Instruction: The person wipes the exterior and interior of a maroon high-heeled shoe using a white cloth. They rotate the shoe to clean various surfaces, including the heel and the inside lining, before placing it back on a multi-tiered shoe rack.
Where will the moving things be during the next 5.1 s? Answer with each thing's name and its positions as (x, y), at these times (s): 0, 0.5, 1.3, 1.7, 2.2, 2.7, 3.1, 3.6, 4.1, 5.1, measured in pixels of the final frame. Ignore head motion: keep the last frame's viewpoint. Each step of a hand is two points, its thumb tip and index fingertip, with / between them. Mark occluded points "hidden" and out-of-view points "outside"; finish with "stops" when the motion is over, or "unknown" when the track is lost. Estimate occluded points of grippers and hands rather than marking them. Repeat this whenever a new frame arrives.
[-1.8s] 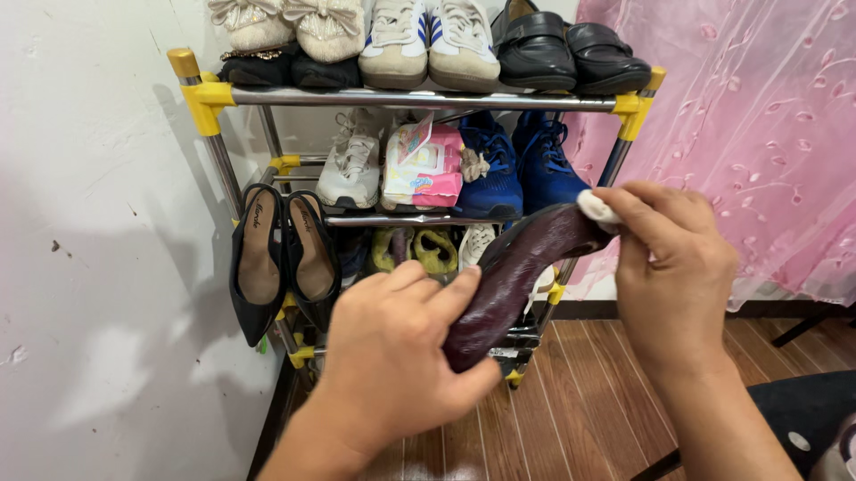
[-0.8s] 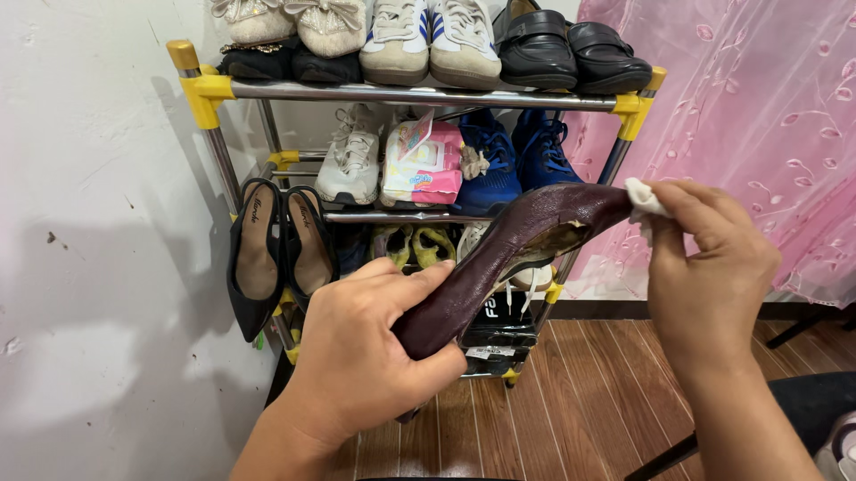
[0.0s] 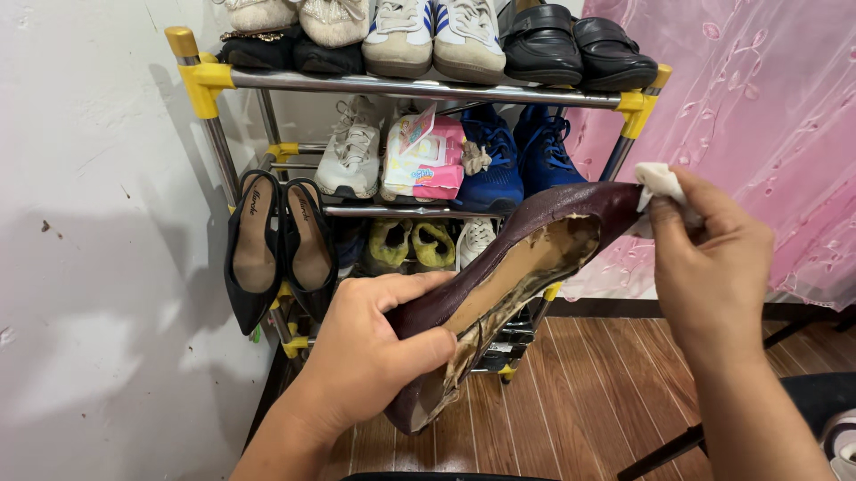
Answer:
maroon high-heeled shoe: (506, 278) (513, 292) (502, 279) (507, 272) (513, 286) (511, 289) (502, 300) (493, 280) (480, 266) (491, 279)
white cloth: (658, 184) (683, 197) (722, 177) (618, 199) (652, 178) (659, 191) (649, 200) (602, 176) (522, 238) (575, 228)
left hand: (448, 341)/(464, 285) (443, 323)/(456, 335) (413, 308)/(424, 319) (428, 302)/(439, 315) (446, 313)/(465, 318) (440, 318)/(461, 323) (417, 313)/(439, 326) (412, 281)/(472, 279) (423, 261)/(485, 270) (448, 265)/(505, 277)
right hand: (657, 199)/(659, 170) (685, 194)/(672, 176) (735, 169)/(727, 154) (618, 216)/(628, 183) (654, 192)/(656, 160) (650, 198)/(653, 173) (655, 198)/(632, 194) (608, 190)/(605, 167) (539, 260)/(533, 223) (574, 238)/(565, 214)

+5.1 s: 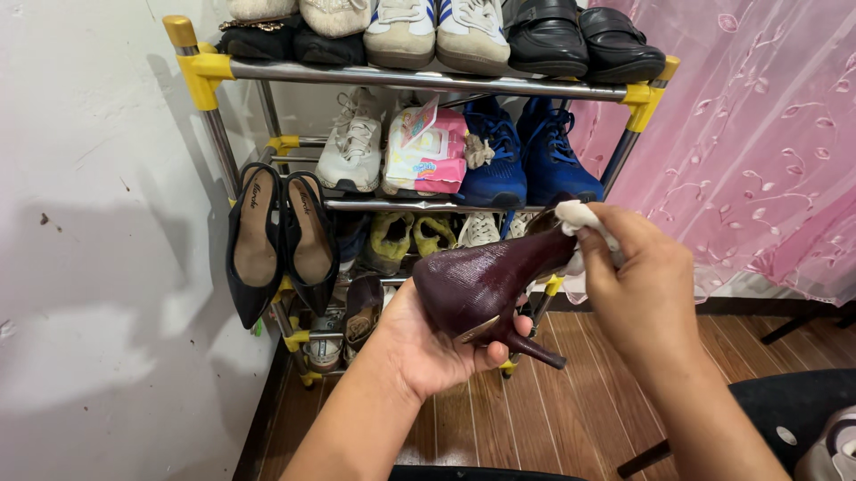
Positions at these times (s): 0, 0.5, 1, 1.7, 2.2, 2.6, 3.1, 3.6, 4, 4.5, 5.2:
maroon high-heeled shoe: (495, 274) (492, 273) (500, 231) (493, 230) (492, 169) (495, 160) (489, 166) (488, 178) (507, 187) (543, 172) (558, 224)
white cloth: (580, 222) (557, 219) (547, 261) (528, 277) (756, 194) (568, 237) (554, 232) (720, 192) (617, 168) (586, 181) (629, 172)
left hand: (451, 259)/(508, 272) (444, 254)/(501, 261) (454, 235)/(485, 235) (519, 262)/(516, 232) (548, 225)/(508, 152) (556, 229)/(516, 144) (539, 248)/(513, 163) (528, 251)/(516, 193) (547, 258)/(532, 188) (546, 308)/(532, 213) (511, 330)/(543, 252)
right hand: (580, 233)/(570, 208) (563, 236)/(558, 211) (537, 284)/(536, 247) (535, 289)/(541, 287) (779, 176)/(739, 182) (575, 245)/(575, 211) (568, 252)/(569, 220) (724, 176)/(724, 164) (608, 174)/(635, 141) (588, 196)/(602, 164) (641, 175)/(641, 155)

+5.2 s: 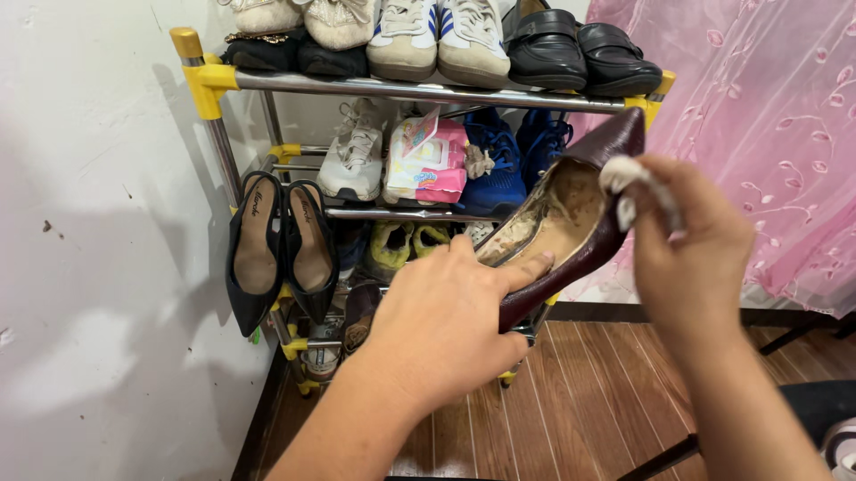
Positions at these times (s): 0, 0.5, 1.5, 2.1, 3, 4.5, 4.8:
maroon high-heeled shoe: (555, 234) (547, 242) (495, 283) (502, 287) (487, 283) (415, 209) (426, 209)
white cloth: (625, 183) (629, 185) (558, 256) (663, 191) (635, 219) (517, 217) (498, 206)
left hand: (510, 339)/(541, 261) (498, 343)/(531, 271) (425, 361)/(454, 319) (422, 367)/(485, 306) (425, 361)/(457, 285) (493, 192)/(459, 212) (508, 199)/(526, 207)
right hand: (636, 186)/(635, 167) (637, 199)/(639, 169) (569, 271)/(566, 238) (655, 193)/(652, 178) (633, 212)/(621, 208) (520, 251)/(515, 217) (513, 245)/(504, 212)

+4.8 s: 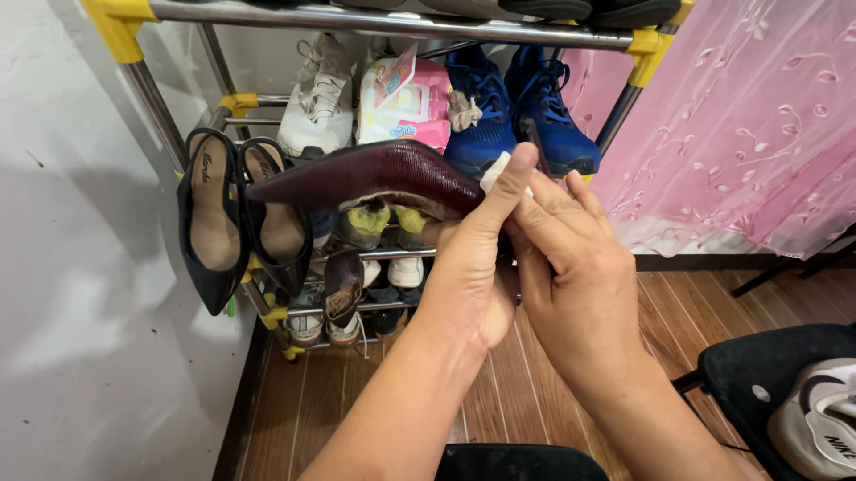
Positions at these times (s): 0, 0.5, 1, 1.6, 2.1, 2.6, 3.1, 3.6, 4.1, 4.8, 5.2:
maroon high-heeled shoe: (408, 178) (398, 214) (400, 218) (421, 231) (492, 259) (423, 270) (499, 279) (502, 282) (478, 274) (408, 232) (379, 155)
white cloth: (498, 172) (533, 197) (550, 191) (561, 183) (533, 218) (507, 250) (579, 249) (578, 242) (514, 237) (435, 203) (426, 114)
left hand: (512, 165)/(529, 170) (410, 161)/(479, 164) (418, 165)/(478, 170) (456, 189)/(477, 183) (471, 209)/(505, 208) (393, 233)/(419, 224) (471, 244)/(502, 249) (517, 265)/(527, 267) (452, 269)/(467, 266) (378, 228)/(410, 225) (346, 147)/(392, 156)
right hand: (516, 221)/(506, 180) (546, 228)/(543, 183) (566, 230)/(555, 187) (564, 221)/(566, 180) (574, 231)/(533, 206) (519, 258)/(490, 241) (547, 260)/(554, 243) (539, 252)/(554, 235) (473, 263)/(498, 235) (428, 244)/(427, 192) (415, 141)/(412, 109)

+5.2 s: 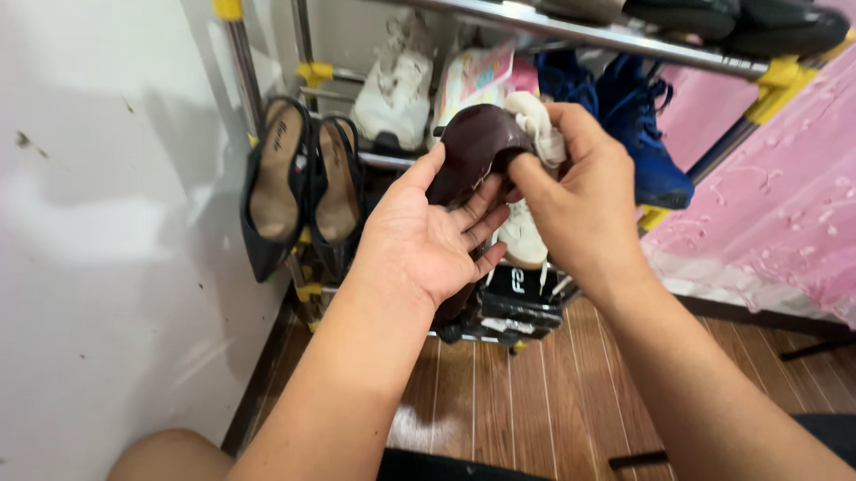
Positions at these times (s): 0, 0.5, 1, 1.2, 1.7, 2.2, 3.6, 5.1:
maroon high-heeled shoe: (471, 160) (491, 52) (464, 29) (451, 18) (354, 66) (302, 43) (318, 46) (345, 41)
white cloth: (535, 127) outside outside outside outside (455, 40) (452, 51) (460, 239)
left hand: (438, 146)/(481, 163) (450, 92)/(491, 84) outside (431, 8)/outside (344, 29)/(349, 28) outside (296, 17)/(282, 30) (446, 284)/(437, 270)
right hand: (517, 153)/(520, 119) outside unknown

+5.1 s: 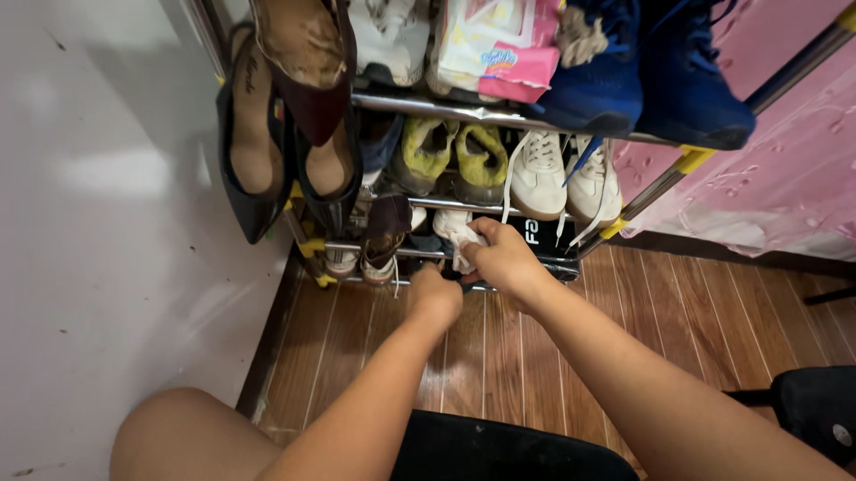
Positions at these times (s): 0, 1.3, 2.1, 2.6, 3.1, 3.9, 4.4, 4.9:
maroon high-heeled shoe: (385, 230) (462, 287) (722, 100) (597, 109) (545, 177) (580, 210) (645, 196) (659, 193)
white cloth: (460, 238) hidden hidden (653, 158) (617, 112) (671, 139) hidden hidden
soiled crumpled wipe: (580, 36) (580, 36) hidden hidden hidden (753, 59) (607, 165) (603, 169)
left hand: (448, 283)/(439, 269) (527, 303)/(514, 301) (709, 169)/(641, 106) (574, 188)/(539, 161) (534, 218)/(512, 206) (542, 213)/(541, 231) (591, 209)/(576, 221) (594, 203)/(576, 216)
right hand: (460, 244)/(457, 238) (529, 245)/(518, 267) (679, 152)/(648, 149) (681, 123)/(644, 137) (596, 113)/(604, 98) (824, 62)/(829, 53) (621, 208)/(600, 185) (626, 215)/(604, 179)

